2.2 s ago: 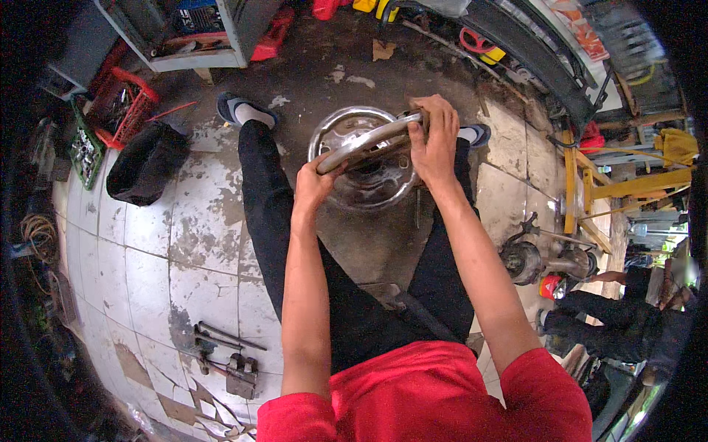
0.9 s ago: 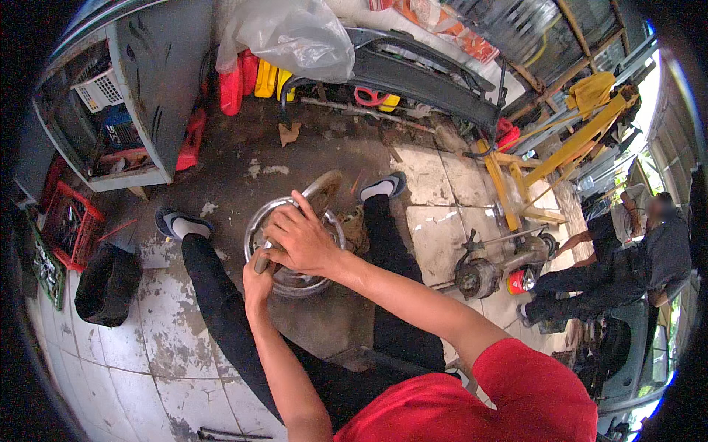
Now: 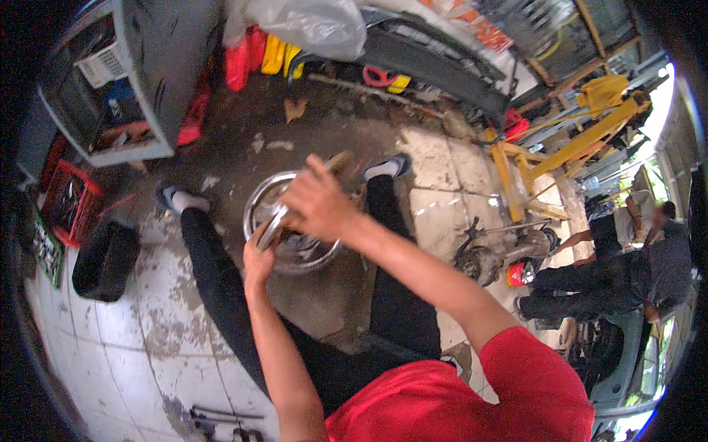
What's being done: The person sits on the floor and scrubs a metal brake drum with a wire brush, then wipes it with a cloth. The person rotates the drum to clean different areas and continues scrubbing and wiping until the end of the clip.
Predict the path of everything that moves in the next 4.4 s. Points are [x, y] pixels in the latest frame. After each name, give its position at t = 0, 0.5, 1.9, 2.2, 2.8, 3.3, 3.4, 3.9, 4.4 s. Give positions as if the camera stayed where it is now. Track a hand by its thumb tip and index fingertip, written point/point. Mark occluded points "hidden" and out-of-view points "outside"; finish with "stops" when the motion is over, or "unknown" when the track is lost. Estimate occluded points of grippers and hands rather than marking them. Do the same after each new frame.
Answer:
round metal drum plate with shiny rim: [297, 206] [307, 187] [284, 212] [310, 189] [312, 186] [294, 205] [293, 207] [312, 182] [286, 212]
right hand: [280, 221]/[286, 199] [259, 234]/[270, 213] [277, 204]/[294, 176] [256, 252]/[260, 229] [264, 229]/[273, 210] [309, 176]/[318, 160] [301, 183]/[314, 165] [262, 232]/[267, 213] [290, 193]/[291, 181]

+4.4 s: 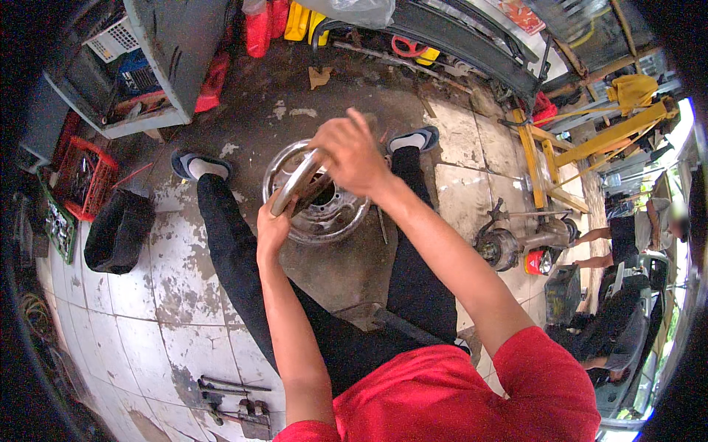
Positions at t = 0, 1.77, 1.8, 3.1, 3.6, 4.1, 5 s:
round metal drum plate with shiny rim: [306, 179] [320, 175] [318, 176] [319, 165] [314, 179] [303, 179] [289, 162]
left hand: [294, 198]/[289, 189] [298, 201]/[287, 193] [298, 202]/[288, 194] [302, 197]/[293, 182] [302, 200]/[296, 185] [300, 196]/[292, 184] [285, 200]/[284, 204]
right hand: [312, 159]/[314, 147] [351, 114]/[354, 121] [350, 116]/[354, 122] [289, 197]/[294, 179] [320, 154]/[325, 147] [299, 166]/[301, 155] [326, 137]/[330, 122]

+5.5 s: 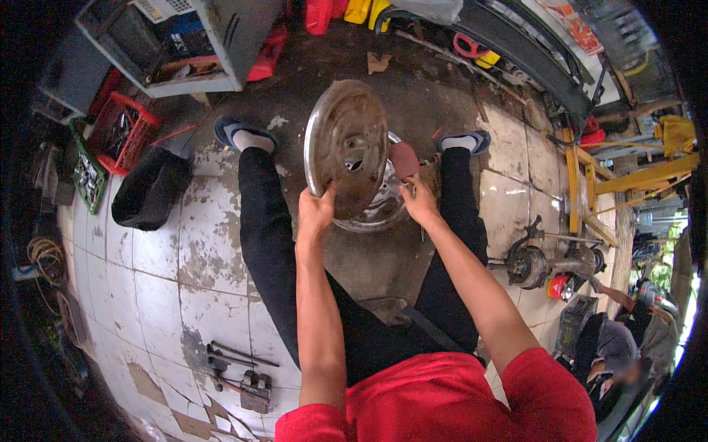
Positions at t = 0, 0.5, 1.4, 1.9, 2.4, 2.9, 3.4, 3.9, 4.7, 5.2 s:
round metal drum plate with shiny rim: [347, 149] [356, 153] [397, 156] [383, 158] [377, 171] [366, 171] [395, 153] [368, 164] [388, 149] [361, 162]
reddish sandpaper disc: [404, 161] [400, 161] [411, 142] [422, 123] hidden hidden hidden hidden hidden hidden
left hand: [334, 182]/[330, 185] [338, 190]/[334, 193] [355, 187]/[362, 156] [358, 176]/[347, 151] [353, 187]/[342, 173] [351, 181]/[337, 169] [342, 187]/[337, 171] [346, 180]/[327, 158] [339, 179]/[313, 153] [350, 175]/[331, 161]
right hand: [401, 187]/[409, 178] [406, 173]/[421, 167] [426, 163]/[433, 160] [435, 142]/[438, 110] [406, 165]/[403, 140] [378, 169]/[376, 158] [336, 201]/[326, 185] [367, 170]/[362, 158] [322, 206]/[326, 186] [382, 145]/[392, 131]

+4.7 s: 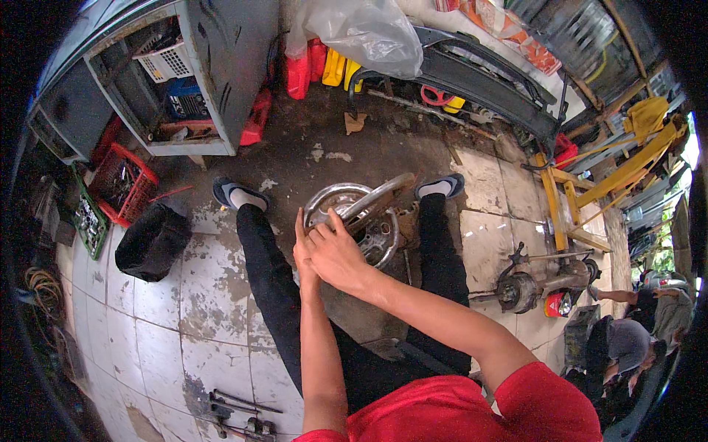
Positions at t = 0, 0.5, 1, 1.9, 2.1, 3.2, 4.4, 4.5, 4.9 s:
round metal drum plate with shiny rim: [365, 203] [343, 217] [364, 205] [362, 207] [362, 207] [344, 221] [342, 220] [342, 224] [357, 205]
left hand: [326, 234]/[301, 212] [334, 229]/[317, 218] [328, 239]/[321, 230] [328, 234]/[319, 221] [324, 234]/[317, 220] [342, 230]/[323, 222] [340, 229]/[322, 219] stops
right hand: [312, 256]/[314, 240] [358, 200]/[366, 187] [330, 242]/[324, 228] [324, 244]/[320, 232] [318, 246]/[316, 235] [351, 209]/[350, 205] [355, 204]/[350, 200] [340, 224]/[336, 218] [334, 232]/[327, 226]

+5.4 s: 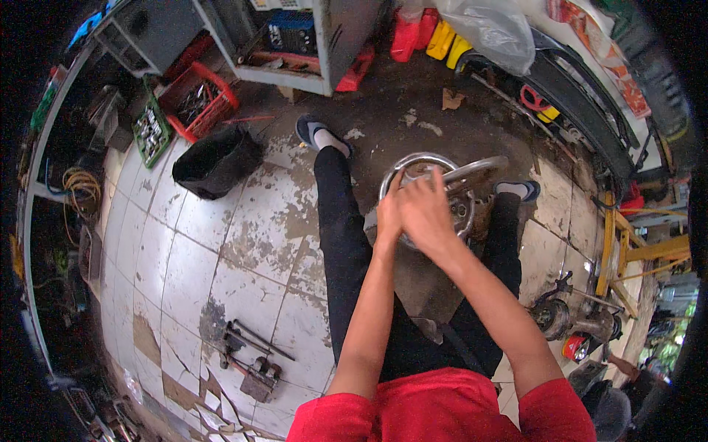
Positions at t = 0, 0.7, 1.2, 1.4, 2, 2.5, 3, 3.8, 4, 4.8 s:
round metal drum plate with shiny rim: [448, 178] [440, 181] [434, 183] [443, 183] [437, 183] [459, 171] [440, 181] [435, 179] [454, 170] [431, 180]
left hand: [413, 195]/[405, 175] [418, 201]/[408, 189] [416, 196]/[402, 188] [418, 199]/[406, 190] [418, 195]/[403, 189] [406, 197]/[397, 193] [415, 194]/[400, 187] stops
right hand: [405, 203]/[406, 193] [428, 188]/[426, 183] [461, 164]/[458, 162] [446, 180]/[443, 174] [472, 159]/[466, 157] [413, 198]/[410, 190] [479, 152]/[477, 150] [467, 154]/[462, 152] [426, 181]/[424, 177] [437, 179]/[435, 174]

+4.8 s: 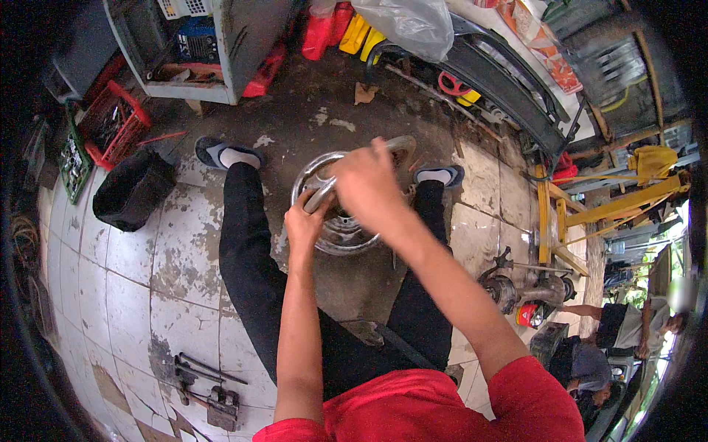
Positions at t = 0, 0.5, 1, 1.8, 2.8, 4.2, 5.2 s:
round metal drum plate with shiny rim: [341, 180] [341, 181] [361, 165] [373, 169] [341, 183] [365, 169] [372, 197]
left hand: [326, 198]/[314, 193] [328, 196]/[312, 191] [317, 204]/[313, 200] [323, 203]/[312, 192] [324, 202]/[308, 194] [320, 207]/[315, 206] [333, 228]/[346, 203]
right hand: [344, 179]/[342, 174] [360, 159]/[356, 154] [311, 213]/[307, 205] [325, 200]/[323, 193] [343, 178]/[339, 172] [305, 211]/[305, 204] [438, 200]/[424, 193]

